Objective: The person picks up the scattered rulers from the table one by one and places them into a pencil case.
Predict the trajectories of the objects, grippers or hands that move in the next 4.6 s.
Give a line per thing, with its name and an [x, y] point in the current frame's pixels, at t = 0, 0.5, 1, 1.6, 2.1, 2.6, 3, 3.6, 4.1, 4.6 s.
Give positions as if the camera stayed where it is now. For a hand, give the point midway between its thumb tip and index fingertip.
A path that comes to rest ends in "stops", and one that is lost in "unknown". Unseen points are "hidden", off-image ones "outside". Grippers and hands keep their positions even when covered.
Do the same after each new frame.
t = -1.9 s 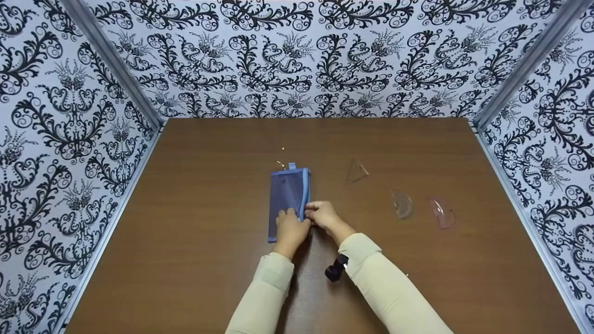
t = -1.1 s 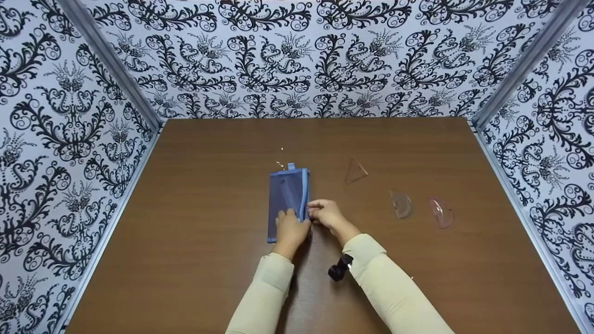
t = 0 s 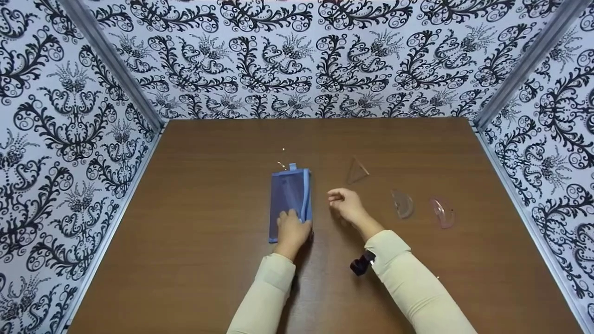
right hand: [332, 202] [339, 198] [342, 193] [346, 186] [351, 179] [355, 176] [357, 172] [359, 168] [363, 168] [364, 169]

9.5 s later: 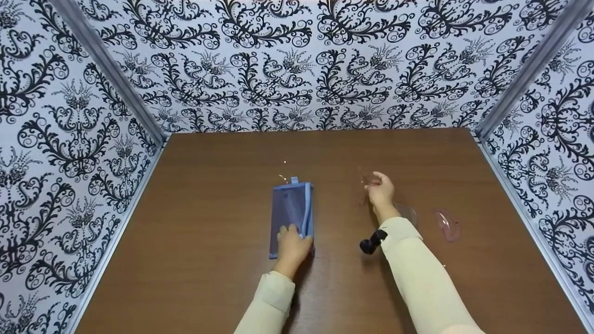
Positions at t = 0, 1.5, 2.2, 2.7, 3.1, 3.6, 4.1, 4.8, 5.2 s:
pink transparent triangle ruler: [365, 184] [361, 195] [354, 200] [351, 201] [346, 202] [337, 206] [327, 209] [318, 213] [313, 213]
right hand: [373, 183] [369, 193] [362, 200] [357, 202] [354, 204] [344, 206] [335, 208] [325, 210] [319, 212]

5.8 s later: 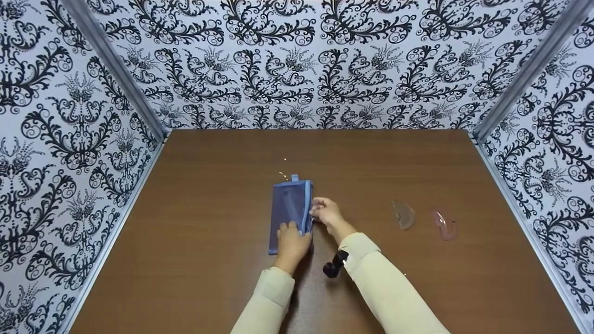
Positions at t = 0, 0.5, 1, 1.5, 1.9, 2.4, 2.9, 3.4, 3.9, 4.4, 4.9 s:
right hand: [313, 209] [311, 209] [311, 209] [311, 207] [310, 208] [312, 208] [312, 210] [314, 208] [320, 206] [325, 203] [327, 200]

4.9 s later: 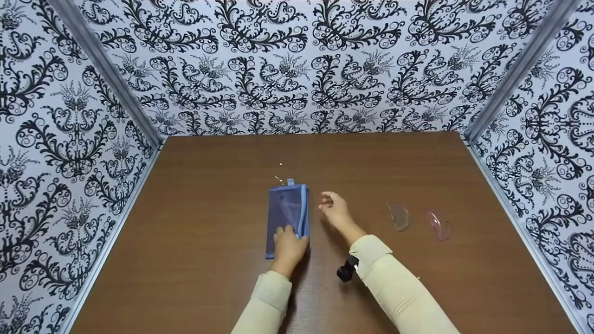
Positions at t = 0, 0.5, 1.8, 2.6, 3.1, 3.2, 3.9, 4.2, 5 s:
right hand: [323, 203] [323, 200] [335, 197] [350, 196] unknown

